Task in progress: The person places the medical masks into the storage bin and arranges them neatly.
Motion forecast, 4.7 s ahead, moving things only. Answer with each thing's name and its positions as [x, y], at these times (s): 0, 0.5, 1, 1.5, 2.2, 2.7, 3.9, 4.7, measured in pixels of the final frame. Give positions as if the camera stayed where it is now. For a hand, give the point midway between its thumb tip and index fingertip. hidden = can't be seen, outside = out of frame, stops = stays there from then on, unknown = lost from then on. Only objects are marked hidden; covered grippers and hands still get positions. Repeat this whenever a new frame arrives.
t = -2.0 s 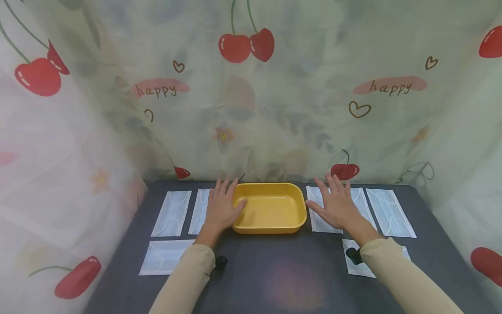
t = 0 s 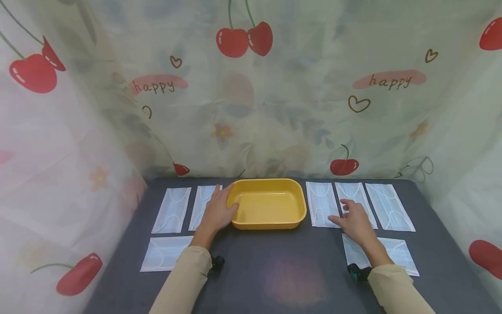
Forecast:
light blue medical mask: [323, 204] [323, 204] [322, 205] [320, 204] [324, 203] [327, 202] [332, 188] [308, 181]
right hand: [332, 208] [332, 212] [330, 213] [332, 213] [335, 205] [341, 203] [353, 187] [330, 178]

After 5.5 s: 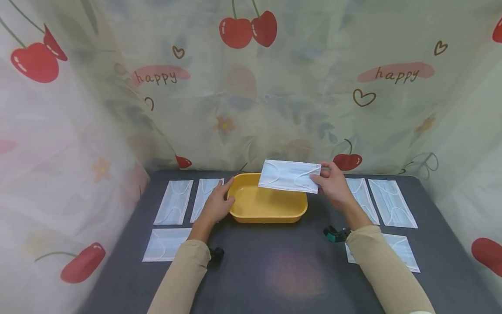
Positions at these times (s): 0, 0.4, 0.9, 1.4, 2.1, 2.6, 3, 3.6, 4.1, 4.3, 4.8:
light blue medical mask: [289, 176] [279, 183] [271, 188] [262, 193] [261, 199] [262, 203] stops
right hand: [311, 169] [299, 174] [286, 175] [279, 180] [276, 189] [272, 191] [267, 191] [265, 188] [269, 188] [273, 188] [285, 185]

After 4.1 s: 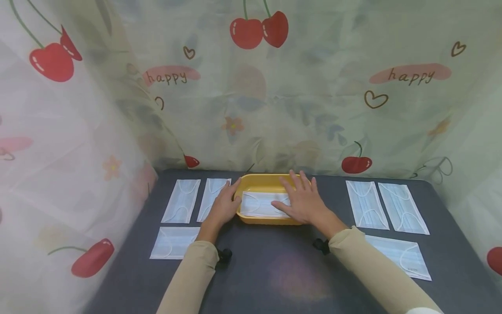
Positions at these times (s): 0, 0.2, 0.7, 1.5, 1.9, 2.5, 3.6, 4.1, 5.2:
right hand: [276, 189] [280, 189] [293, 187] [319, 180] [330, 180] [357, 186] [377, 209] [376, 215] [371, 218]

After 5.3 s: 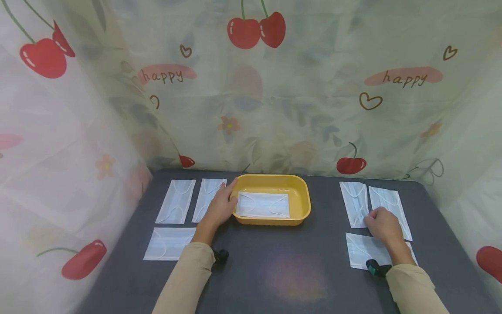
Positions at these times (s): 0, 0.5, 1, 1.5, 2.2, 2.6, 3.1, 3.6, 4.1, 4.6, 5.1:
light blue medical mask: [355, 204] [361, 201] [368, 199] [366, 198] [367, 192] [365, 188] [358, 181] [348, 177] [339, 176] [324, 179] [310, 184]
right hand: [366, 216] [371, 207] [386, 202] [382, 206] [388, 196] [388, 191] [380, 184] [372, 176] [363, 172] [348, 172] [335, 174]

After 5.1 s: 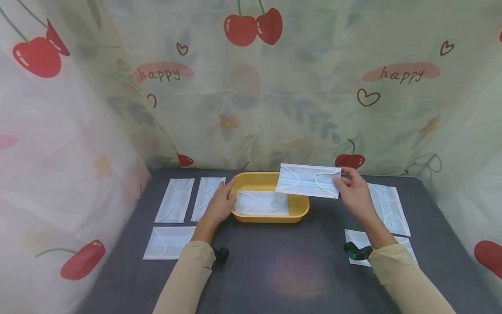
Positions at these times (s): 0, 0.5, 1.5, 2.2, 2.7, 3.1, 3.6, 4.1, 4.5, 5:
light blue medical mask: [308, 181] [295, 185] [276, 183] [264, 188] [260, 193] [260, 196] [262, 198] [262, 202] stops
right hand: [333, 171] [319, 174] [295, 171] [281, 173] [275, 178] [276, 183] [277, 183] [276, 185] [273, 183] [271, 180]

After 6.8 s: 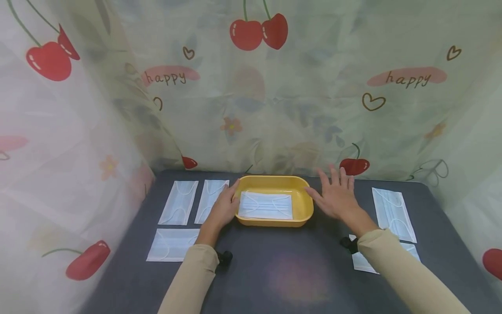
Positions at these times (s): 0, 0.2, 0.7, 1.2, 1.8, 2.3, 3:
right hand: [311, 178] [318, 179] [328, 180] [343, 184] unknown

